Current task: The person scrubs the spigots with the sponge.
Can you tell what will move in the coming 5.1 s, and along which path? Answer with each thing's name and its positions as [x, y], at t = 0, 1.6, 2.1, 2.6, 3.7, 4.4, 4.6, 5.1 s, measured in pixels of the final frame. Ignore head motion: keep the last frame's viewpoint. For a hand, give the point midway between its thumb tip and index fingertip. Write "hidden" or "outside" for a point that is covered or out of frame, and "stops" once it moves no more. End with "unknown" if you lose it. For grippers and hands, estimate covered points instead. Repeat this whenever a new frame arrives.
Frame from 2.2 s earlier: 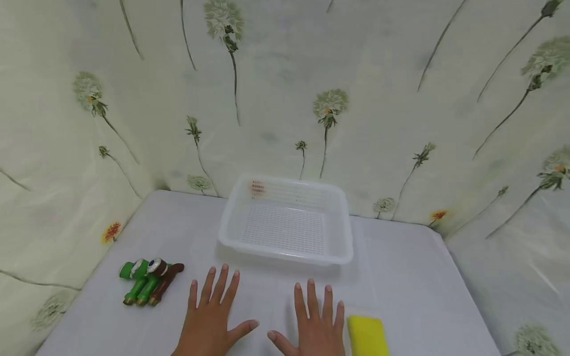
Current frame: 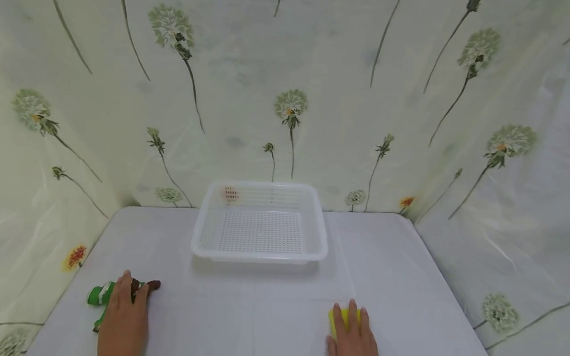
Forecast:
brown spigot: [140, 290] [236, 311] [242, 323] [250, 338] [239, 326] [269, 337] [266, 333] [258, 311]
yellow sponge: [346, 323] [296, 325] [284, 322] [271, 318] [266, 329] [291, 338] [285, 338] [301, 323]
left hand: [163, 294] [248, 298] unknown
right hand: [343, 323] [301, 314] unknown

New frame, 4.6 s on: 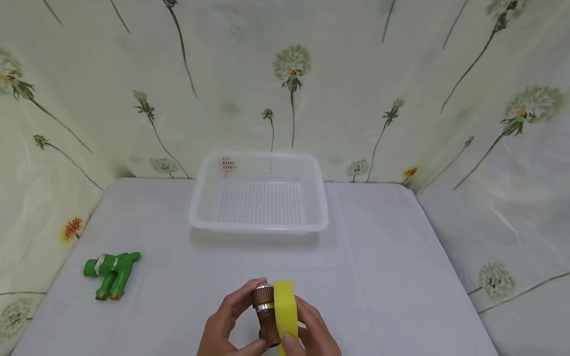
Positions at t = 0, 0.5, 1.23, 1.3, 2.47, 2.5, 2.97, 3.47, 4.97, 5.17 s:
brown spigot: [266, 315] [259, 293] [256, 281] [255, 281] [254, 270] [254, 271] [257, 276] [251, 273] [262, 262] [267, 262]
yellow sponge: [286, 314] [303, 298] [291, 276] [291, 275] [274, 281] [275, 280] [295, 275] [274, 279] [286, 259] [286, 261]
left hand: [274, 304] [269, 284] [270, 267] [270, 268] [277, 277] [277, 276] [272, 268] [272, 268] [273, 245] [279, 248]
right hand: [295, 310] [313, 287] [299, 274] [300, 275] [281, 287] [282, 285] [299, 276] [285, 281] [298, 247] [300, 247]

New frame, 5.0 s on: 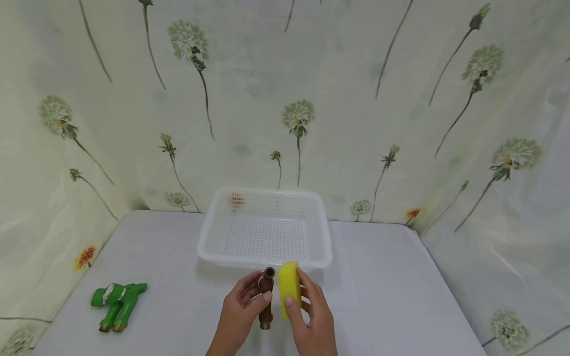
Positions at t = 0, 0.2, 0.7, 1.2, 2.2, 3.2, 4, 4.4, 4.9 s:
brown spigot: [265, 292] [271, 292] [275, 297] [268, 306] [282, 303] [278, 299] [279, 298] [280, 283] [279, 304]
yellow sponge: [289, 289] [289, 292] [308, 293] [289, 297] [309, 287] [316, 298] [314, 305] [290, 315] [309, 308]
left hand: [277, 276] [282, 278] [282, 285] [285, 286] [290, 292] [286, 287] [286, 285] [289, 289] [291, 291]
right hand: [301, 277] [303, 278] [317, 280] [297, 294] [315, 285] [322, 297] [321, 299] [298, 315] [315, 304]

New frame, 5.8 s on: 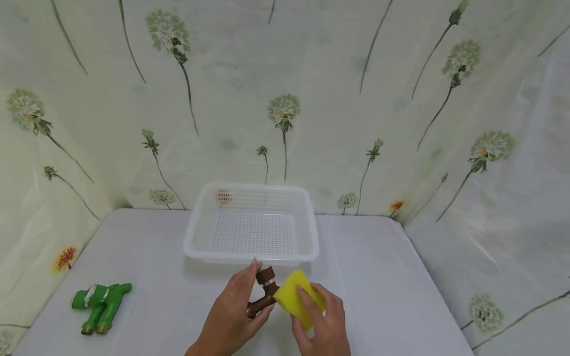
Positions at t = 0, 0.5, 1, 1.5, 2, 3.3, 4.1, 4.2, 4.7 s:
brown spigot: [266, 295] [268, 292] [275, 296] [262, 316] [271, 300] [266, 276] [258, 288] [259, 279] [260, 269]
yellow sponge: [297, 299] [290, 304] [310, 294] [286, 303] [300, 297] [280, 292] [281, 294] [271, 300] [263, 300]
left hand: [277, 281] [284, 285] [285, 286] [287, 289] [285, 289] [281, 275] [276, 279] stops
right hand: [304, 296] [298, 303] [314, 293] [296, 304] [307, 295] [292, 293] [294, 293] [286, 298] [277, 300]

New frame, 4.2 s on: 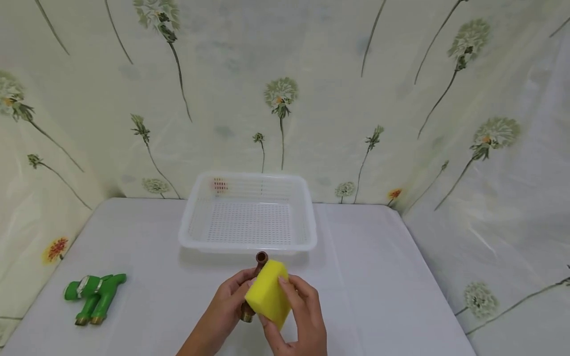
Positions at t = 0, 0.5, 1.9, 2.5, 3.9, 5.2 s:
brown spigot: [256, 271] [257, 260] [254, 283] [266, 301] [264, 300] [250, 281]
yellow sponge: [268, 293] [260, 293] [272, 297] [296, 280] [306, 286] [291, 289]
left hand: [273, 271] [271, 274] [272, 278] [282, 287] [280, 286] [269, 270]
right hand: [283, 291] [274, 293] [288, 298] [307, 279] [313, 280] [305, 290]

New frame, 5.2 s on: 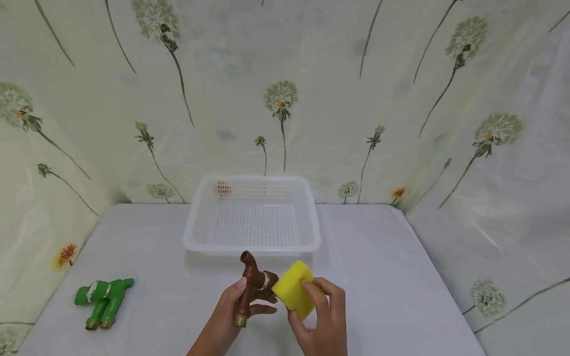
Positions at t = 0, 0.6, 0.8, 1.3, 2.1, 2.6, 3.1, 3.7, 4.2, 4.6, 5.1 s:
yellow sponge: [295, 290] [281, 303] [286, 300] [307, 289] [293, 291] [290, 290] [295, 289] [291, 290] [292, 288] [296, 287] [291, 289]
left hand: [273, 271] [277, 273] [278, 273] [275, 276] [281, 279] [279, 282] [278, 280] stops
right hand: [309, 291] [298, 303] [304, 301] [319, 290] [303, 291] [301, 287] [305, 281] [304, 283] [304, 279] [309, 279] [302, 281]

